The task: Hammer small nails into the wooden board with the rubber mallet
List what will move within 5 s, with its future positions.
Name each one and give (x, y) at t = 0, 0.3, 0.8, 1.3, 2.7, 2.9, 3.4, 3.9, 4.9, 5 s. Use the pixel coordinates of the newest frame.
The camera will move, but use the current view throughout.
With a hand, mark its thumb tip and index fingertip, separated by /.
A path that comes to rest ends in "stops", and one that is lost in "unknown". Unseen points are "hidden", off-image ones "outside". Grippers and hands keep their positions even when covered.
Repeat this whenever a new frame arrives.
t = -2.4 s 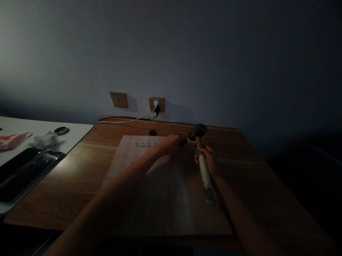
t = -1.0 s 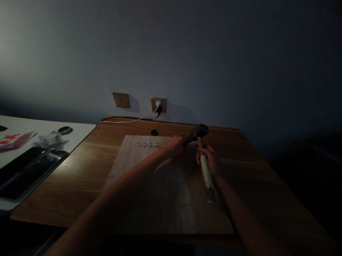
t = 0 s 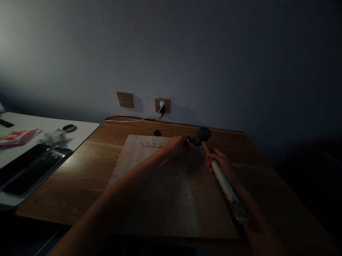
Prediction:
rubber mallet with white handle: (215, 166) (217, 166) (212, 170) (213, 169) hidden (199, 192) (188, 190) (216, 188) stops
wooden board: (167, 181) (167, 181) (167, 181) (167, 181) (167, 181) (167, 181) (167, 181) (167, 181) (191, 185) (191, 184)
small metal nail: (189, 142) (189, 141) hidden hidden (217, 151) stops
left hand: (186, 148)/(192, 144) (186, 149)/(191, 142) (189, 149)/(191, 140) (187, 149)/(191, 141) (122, 183)/(130, 175) (118, 190)/(127, 180) (116, 189)/(125, 179) (112, 190)/(118, 176) (144, 193)/(152, 182) (142, 192)/(152, 181)

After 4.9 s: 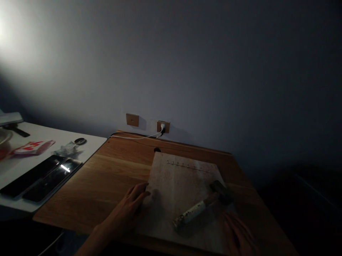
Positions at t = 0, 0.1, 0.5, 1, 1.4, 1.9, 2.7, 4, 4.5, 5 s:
wooden board: (185, 201) (185, 200) (186, 200) (188, 197) (187, 195) (215, 199) (207, 200) (156, 203) stops
left hand: (144, 205)/(152, 195) (143, 204)/(152, 195) (143, 206)/(152, 196) (145, 212)/(152, 199) (150, 212)/(156, 195) (181, 224)/(185, 208) (170, 214)/(179, 202) (132, 141)/(136, 141) stops
right hand: (227, 229)/(225, 215) (226, 229)/(224, 215) (225, 227)/(224, 215) (227, 228)/(224, 215) (226, 227)/(224, 214) (256, 227)/(256, 216) (262, 247)/(256, 232) outside/(104, 246) outside outside

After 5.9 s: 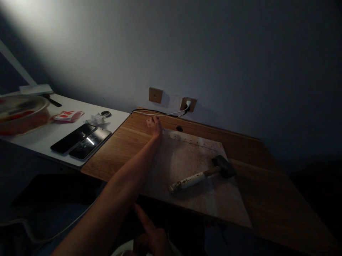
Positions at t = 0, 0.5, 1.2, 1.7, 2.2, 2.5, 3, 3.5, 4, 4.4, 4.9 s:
left hand: (154, 117)/(158, 118) (154, 117)/(159, 118) (174, 124)/(173, 123) (174, 136)/(173, 132) (169, 138)/(170, 135) (169, 138)/(170, 135) (177, 129)/(177, 126) (174, 134)/(177, 134) (172, 135)/(175, 138) stops
right hand: (123, 250)/(130, 207) (127, 247)/(136, 203) (195, 175)/(188, 172) (215, 144)/(214, 145) (212, 146)/(211, 147) (210, 143)/(207, 143) (208, 142)/(205, 142) (207, 142)/(201, 141) (205, 144)/(202, 144) (204, 143)/(200, 145) (203, 143)/(197, 142)

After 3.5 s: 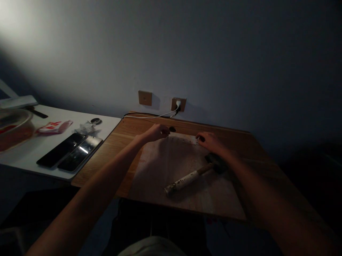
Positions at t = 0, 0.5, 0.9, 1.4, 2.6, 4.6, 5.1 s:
left hand: (166, 135)/(169, 135) (165, 137)/(168, 139) (166, 139)/(169, 140) (164, 138)/(168, 139) (172, 131)/(171, 136) unknown
right hand: (199, 141)/(194, 139) (198, 142)/(194, 143) (196, 142)/(193, 143) (195, 141)/(190, 141) (184, 141)/(179, 141) (177, 139)/(174, 143) (171, 137)/(164, 138)

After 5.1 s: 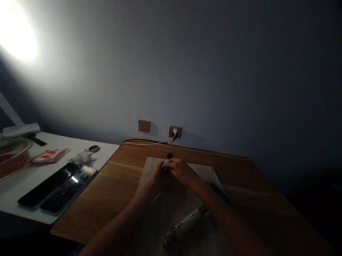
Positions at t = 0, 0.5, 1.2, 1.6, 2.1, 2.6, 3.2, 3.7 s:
rubber mallet with white handle: (197, 213) (197, 213) (197, 213) (198, 214) (185, 211) (137, 197) stops
wooden board: (178, 207) (178, 207) (178, 207) (178, 207) (178, 207) (182, 205) (142, 200) (137, 197)
left hand: (170, 163)/(171, 169) (172, 163)/(169, 172) (179, 183)/(179, 185) (179, 188)/(184, 183) (179, 187)/(184, 182) (156, 221)/(158, 208) (117, 194)/(118, 191) (103, 187)/(102, 185)
right hand: (169, 167)/(163, 168) (171, 170)/(167, 170) (201, 202)/(196, 191) (201, 214)/(186, 208) (188, 210)/(178, 209) (223, 212)/(221, 200) (175, 210)/(177, 196) (165, 211)/(166, 195)

